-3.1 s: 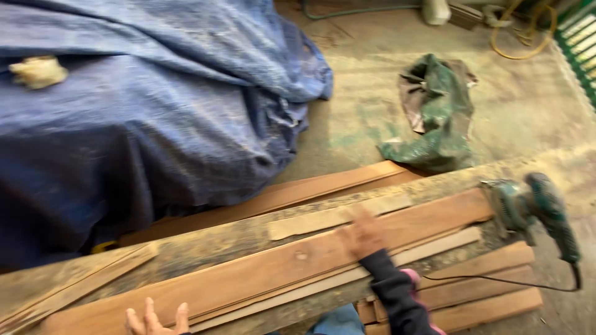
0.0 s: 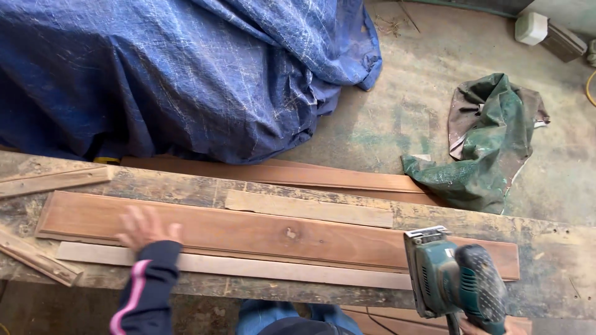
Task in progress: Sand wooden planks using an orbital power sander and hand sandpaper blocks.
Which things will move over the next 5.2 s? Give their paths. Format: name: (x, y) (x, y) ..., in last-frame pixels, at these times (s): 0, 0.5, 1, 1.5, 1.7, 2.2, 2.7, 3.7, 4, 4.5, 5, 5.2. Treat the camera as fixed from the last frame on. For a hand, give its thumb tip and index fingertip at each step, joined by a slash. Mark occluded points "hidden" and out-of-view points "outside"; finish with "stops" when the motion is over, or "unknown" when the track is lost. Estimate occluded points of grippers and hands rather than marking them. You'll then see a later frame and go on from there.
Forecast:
teal orbital power sander: (456, 279) (472, 295) (463, 311) (445, 308) (445, 305) (429, 289) (394, 296) (309, 299) (293, 287) (264, 281) (168, 276) (137, 274)
left hand: (180, 230)/(152, 210) (322, 237)/(307, 212) (394, 261)/(376, 237) (448, 299)/(424, 260) (409, 252)/(376, 229) (392, 248)/(374, 244) (369, 250)/(355, 240) (318, 234)/(307, 231) (305, 229)/(294, 227) (278, 223)/(272, 224) (216, 221)/(216, 225) (194, 218)/(197, 225)
right hand: (471, 328)/(476, 321) (464, 307)/(470, 294) (457, 305)/(456, 288) (446, 291)/(448, 270) (437, 294)/(438, 271) (425, 300)/(416, 266) (404, 304)/(403, 277) (351, 287)/(357, 265) (337, 281)/(344, 260) (312, 279)/(319, 257) (246, 281)/(261, 262) (222, 283)/(241, 263)

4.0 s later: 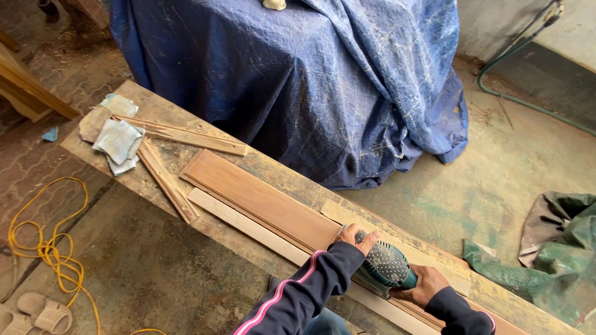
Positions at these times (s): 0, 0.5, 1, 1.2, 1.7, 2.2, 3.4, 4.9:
teal orbital power sander: (383, 264) (362, 254) (312, 228) (295, 220) (288, 225) (403, 292) (296, 223) (221, 163)
left hand: (378, 236)/(362, 233) (354, 222)/(344, 223) (307, 198)/(300, 204) (293, 189)/(286, 198) (268, 195)/(277, 195) outside (297, 193)/(283, 204) (217, 134)/(219, 152)
right hand: (392, 294)/(401, 280) (370, 281)/(379, 267) (316, 257)/(330, 248) (297, 250)/(314, 242) (288, 261)/(305, 252) outside (294, 251)/(311, 238) (220, 181)/(238, 174)

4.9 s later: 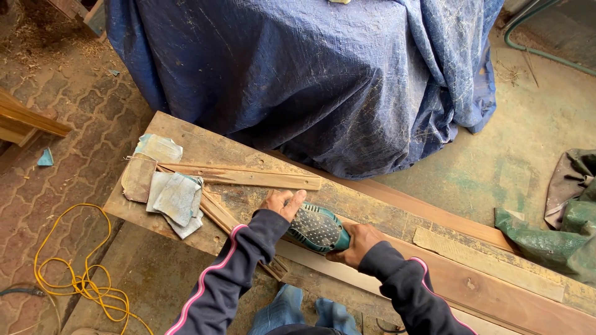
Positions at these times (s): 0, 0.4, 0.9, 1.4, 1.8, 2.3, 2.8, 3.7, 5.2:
teal orbital power sander: (314, 227) (282, 209) (344, 246) (487, 313) outside outside (515, 317) (385, 262) (428, 295)
left hand: (302, 193)/(297, 206) (267, 176)/(265, 191) (334, 207)/(321, 222) (487, 275)/(464, 272) (588, 315)/(549, 300) (580, 316)/(543, 304) (511, 287)/(482, 279) (372, 227)/(358, 230) (411, 260)/(395, 260)
right hand: (327, 257)/(336, 238) (297, 241)/(308, 226) (361, 281)/(364, 258) outside/(498, 330) outside outside outside/(522, 320) (402, 295)/(403, 274) outside/(448, 310)

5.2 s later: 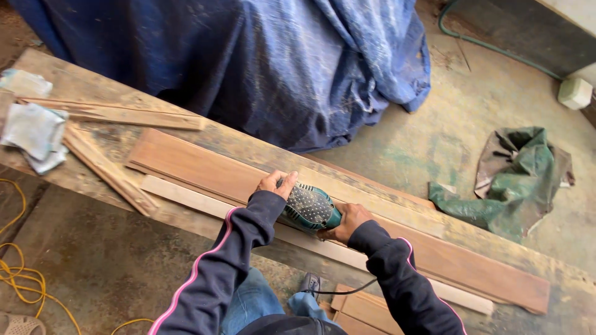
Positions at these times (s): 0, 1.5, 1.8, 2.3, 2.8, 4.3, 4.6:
teal orbital power sander: (308, 207) (486, 270) (480, 267) (463, 258) (446, 254) (372, 227) (359, 222)
left hand: (295, 177)/(289, 183) (491, 264)/(463, 244) (481, 259)/(455, 240) (460, 247)/(436, 231) (439, 239)/(418, 227) (362, 208)/(347, 202) (349, 202)/(335, 197)
right hand: (320, 238)/(324, 216) (501, 297)/(501, 277) (494, 293)/(492, 273) (480, 285)/(477, 263) (466, 281)/(462, 260) (388, 252)/(389, 234) (375, 247)/(375, 230)

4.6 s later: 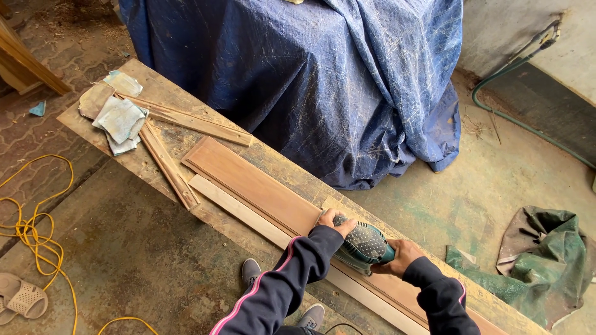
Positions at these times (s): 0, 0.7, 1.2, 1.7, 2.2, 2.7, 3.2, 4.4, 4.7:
teal orbital power sander: (361, 243) (336, 223) (310, 208) (297, 199) (274, 185) (245, 163) (217, 146) (335, 243) (415, 290)
left hand: (354, 222)/(342, 215) (328, 202)/(319, 198) (303, 187)/(296, 184) (289, 177)/(284, 175) (268, 164)/(264, 162) (240, 144)/(240, 144) (211, 127)/(217, 127) (324, 225)/(327, 214) (415, 278)/(400, 255)
right hand: (373, 270)/(376, 255) (343, 248)/(348, 234) (316, 231)/(323, 216) (303, 222)/(308, 209) (276, 203)/(284, 192) (241, 181)/(254, 170) (216, 163)/(232, 154) (344, 273)/(354, 256) (427, 326)/(435, 306)

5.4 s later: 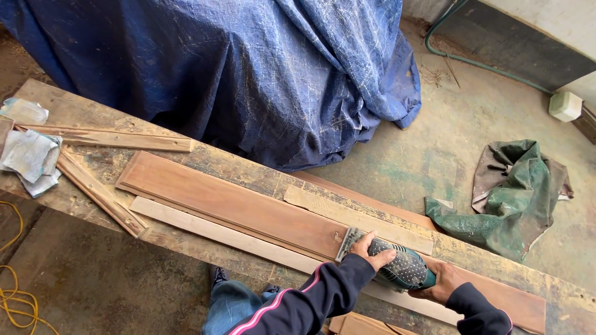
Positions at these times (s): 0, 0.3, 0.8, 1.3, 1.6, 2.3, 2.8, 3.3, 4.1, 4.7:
teal orbital power sander: (395, 264) (383, 260) (351, 246) (316, 236) (292, 231) (235, 207) (194, 189) (148, 170) (183, 179) (385, 254)
left hand: (393, 254)/(375, 233) (381, 247)/(364, 227) (345, 231)/(334, 217) (306, 217)/(303, 207) (280, 209)/(282, 200) (218, 184)/(226, 178) (170, 164)/(185, 161) (115, 143)/(138, 142) (151, 144)/(180, 153) (373, 222)/(371, 222)
right hand: (409, 292)/(410, 270) (397, 287)/(401, 265) (367, 273)/(369, 252) (327, 262)/(329, 241) (301, 256)/(307, 236) (236, 230)/(247, 210) (194, 212)/(210, 197) (151, 192)/(169, 178) (187, 204)/(200, 188) (397, 282)/(406, 265)

